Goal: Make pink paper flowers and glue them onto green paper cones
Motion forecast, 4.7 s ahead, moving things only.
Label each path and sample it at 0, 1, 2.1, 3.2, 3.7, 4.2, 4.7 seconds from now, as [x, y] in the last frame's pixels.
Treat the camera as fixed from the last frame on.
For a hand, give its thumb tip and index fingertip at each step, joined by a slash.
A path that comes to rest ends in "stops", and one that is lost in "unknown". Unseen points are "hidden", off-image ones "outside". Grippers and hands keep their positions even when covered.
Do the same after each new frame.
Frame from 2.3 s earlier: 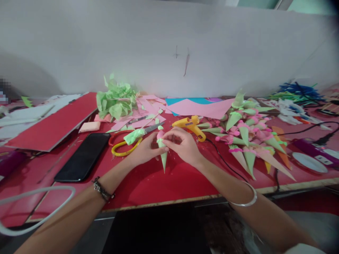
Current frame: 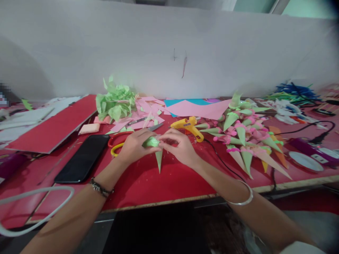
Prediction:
green paper cone with pink top: [159, 155] [159, 155] [158, 151] [158, 145] [158, 146] [160, 145] [155, 150]
light green clay packet: [151, 143] hidden [129, 132] [129, 132] [129, 132] [129, 132] [136, 132]
left hand: [161, 150]/[157, 137] [147, 134]/[141, 122] [164, 153]/[160, 134] [163, 146]/[160, 135] [165, 147]/[161, 134] [164, 147]/[161, 133] [149, 131]/[145, 127]
right hand: [160, 144]/[157, 140] [166, 135]/[165, 137] [166, 134]/[168, 138] [163, 138]/[162, 137] [164, 138]/[162, 138] [165, 136]/[167, 134] [169, 134]/[167, 134]

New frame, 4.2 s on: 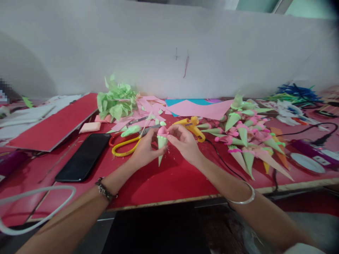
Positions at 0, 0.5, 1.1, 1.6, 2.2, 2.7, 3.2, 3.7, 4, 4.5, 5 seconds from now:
green paper cone with pink top: [162, 145] [157, 150] [157, 150] [157, 150] [157, 150] [157, 150] [159, 148] [155, 143] [155, 141] [153, 142] [157, 145]
light green clay packet: [131, 131] [138, 131] [143, 137] [156, 144] [155, 142] [130, 136] stops
left hand: [166, 147]/[163, 132] [150, 131]/[146, 127] [154, 138]/[145, 133] [160, 146]/[158, 130] [160, 141]/[156, 129] [156, 142]/[155, 129] [164, 153]/[163, 139] [160, 144]/[159, 129] [160, 143]/[159, 131] [160, 140]/[161, 133] [159, 138]/[161, 129]
right hand: [167, 136]/[169, 134] [171, 134]/[169, 134] [167, 139]/[165, 140] [159, 146]/[156, 142] [161, 142]/[161, 144] [166, 135]/[165, 137] [168, 135]/[165, 134] [170, 131]/[172, 137] [169, 132]/[169, 132] [168, 134]/[165, 133] [168, 134]/[165, 133]

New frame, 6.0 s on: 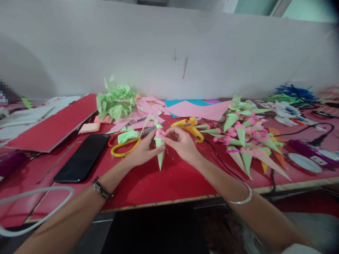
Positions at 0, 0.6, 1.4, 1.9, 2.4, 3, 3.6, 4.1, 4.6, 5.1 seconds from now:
green paper cone with pink top: [160, 148] [159, 152] [159, 152] [158, 151] [157, 155] stops
light green clay packet: [128, 136] [128, 136] [128, 136] [128, 136] [128, 136] [133, 136] [154, 144] [155, 144] [137, 135] [134, 137]
left hand: [165, 146]/[164, 131] [163, 148]/[161, 134] [164, 148]/[163, 135] [163, 146]/[161, 138] [164, 153]/[159, 142] [142, 139]/[135, 134] [157, 148]/[157, 140] [159, 147]/[157, 142] [140, 137]/[136, 129] [152, 139]/[148, 122]
right hand: [163, 139]/[166, 137] [165, 137]/[165, 137] [162, 142]/[162, 142] [162, 141]/[160, 141] [166, 137]/[164, 138] [165, 138]/[163, 140] [159, 146]/[156, 143] [159, 144]/[159, 146] [166, 136]/[163, 135] [168, 131]/[169, 139]

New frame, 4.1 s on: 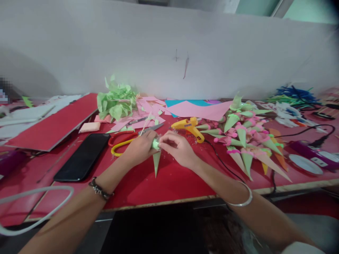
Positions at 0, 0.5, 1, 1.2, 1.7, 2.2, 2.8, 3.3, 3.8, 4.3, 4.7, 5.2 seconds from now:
green paper cone with pink top: [156, 157] [156, 157] [156, 157] [156, 157] [156, 157] [157, 155] [155, 154] [159, 146] stops
light green clay packet: [156, 144] [138, 134] [135, 137] [133, 138] [129, 140] stops
left hand: [159, 147]/[158, 141] [141, 137]/[136, 129] [152, 139]/[149, 122] [151, 138]/[150, 123] [155, 139]/[154, 126] [163, 151]/[159, 137] [160, 150]/[157, 136] [160, 142]/[157, 124] [163, 142]/[161, 129] [166, 146]/[164, 139] stops
right hand: [160, 144]/[159, 146] [166, 136]/[164, 135] [169, 131]/[170, 139] [168, 133]/[166, 137] [167, 135]/[167, 137] [167, 135]/[168, 136] [167, 135]/[166, 131] [168, 133]/[167, 130] [167, 136]/[164, 132] [165, 138]/[163, 137] [164, 139]/[161, 138] [164, 138]/[164, 136]

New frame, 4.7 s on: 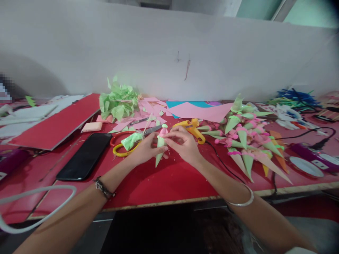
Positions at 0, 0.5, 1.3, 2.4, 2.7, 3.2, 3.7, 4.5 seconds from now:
green paper cone with pink top: [161, 145] [161, 144] [153, 156] [153, 156] [153, 156] [153, 156] [153, 156] [157, 151]
light green clay packet: [131, 140] [131, 140] [124, 141] [155, 145] [156, 147] [148, 138] [134, 135] [134, 135]
left hand: [168, 147]/[165, 139] [168, 147]/[164, 138] [159, 138]/[152, 140] [164, 151]/[156, 140] [165, 151]/[157, 141] [156, 143]/[147, 134] [162, 144]/[160, 132] [161, 155]/[164, 145]
right hand: [166, 139]/[163, 138] [166, 139]/[166, 137] [167, 137]/[167, 141] [161, 146]/[157, 143] [160, 148]/[159, 147] [174, 130]/[171, 134] [165, 139]/[170, 142] [169, 134]/[169, 137]

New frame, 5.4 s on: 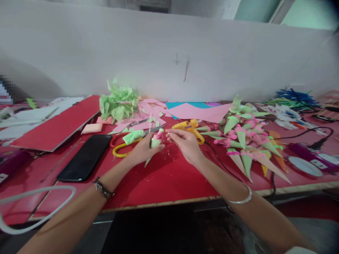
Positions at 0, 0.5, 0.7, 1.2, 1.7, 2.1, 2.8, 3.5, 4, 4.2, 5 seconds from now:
green paper cone with pink top: [154, 145] [160, 149] [161, 149] [160, 148] [161, 149] [155, 156] stops
light green clay packet: [133, 136] [133, 136] [133, 136] [133, 136] [133, 136] [126, 138] [157, 146] [157, 146] [157, 147] [148, 138] [125, 141]
left hand: [164, 145]/[160, 134] [166, 148]/[164, 137] [167, 150]/[164, 136] [168, 151]/[163, 135] [167, 152]/[164, 141] [157, 140]/[152, 129] [160, 149]/[154, 139] [160, 148]/[155, 140] [162, 150]/[157, 142] [153, 139]/[146, 133] [154, 140]/[154, 127]
right hand: [170, 134]/[167, 131] [163, 143]/[160, 142] [163, 142]/[160, 141] [163, 142]/[167, 140] [166, 136]/[167, 137] [168, 136]/[169, 139] [162, 144]/[157, 142] [161, 147]/[159, 148] [160, 148]/[161, 148] [167, 136]/[168, 138] [170, 133]/[170, 137]

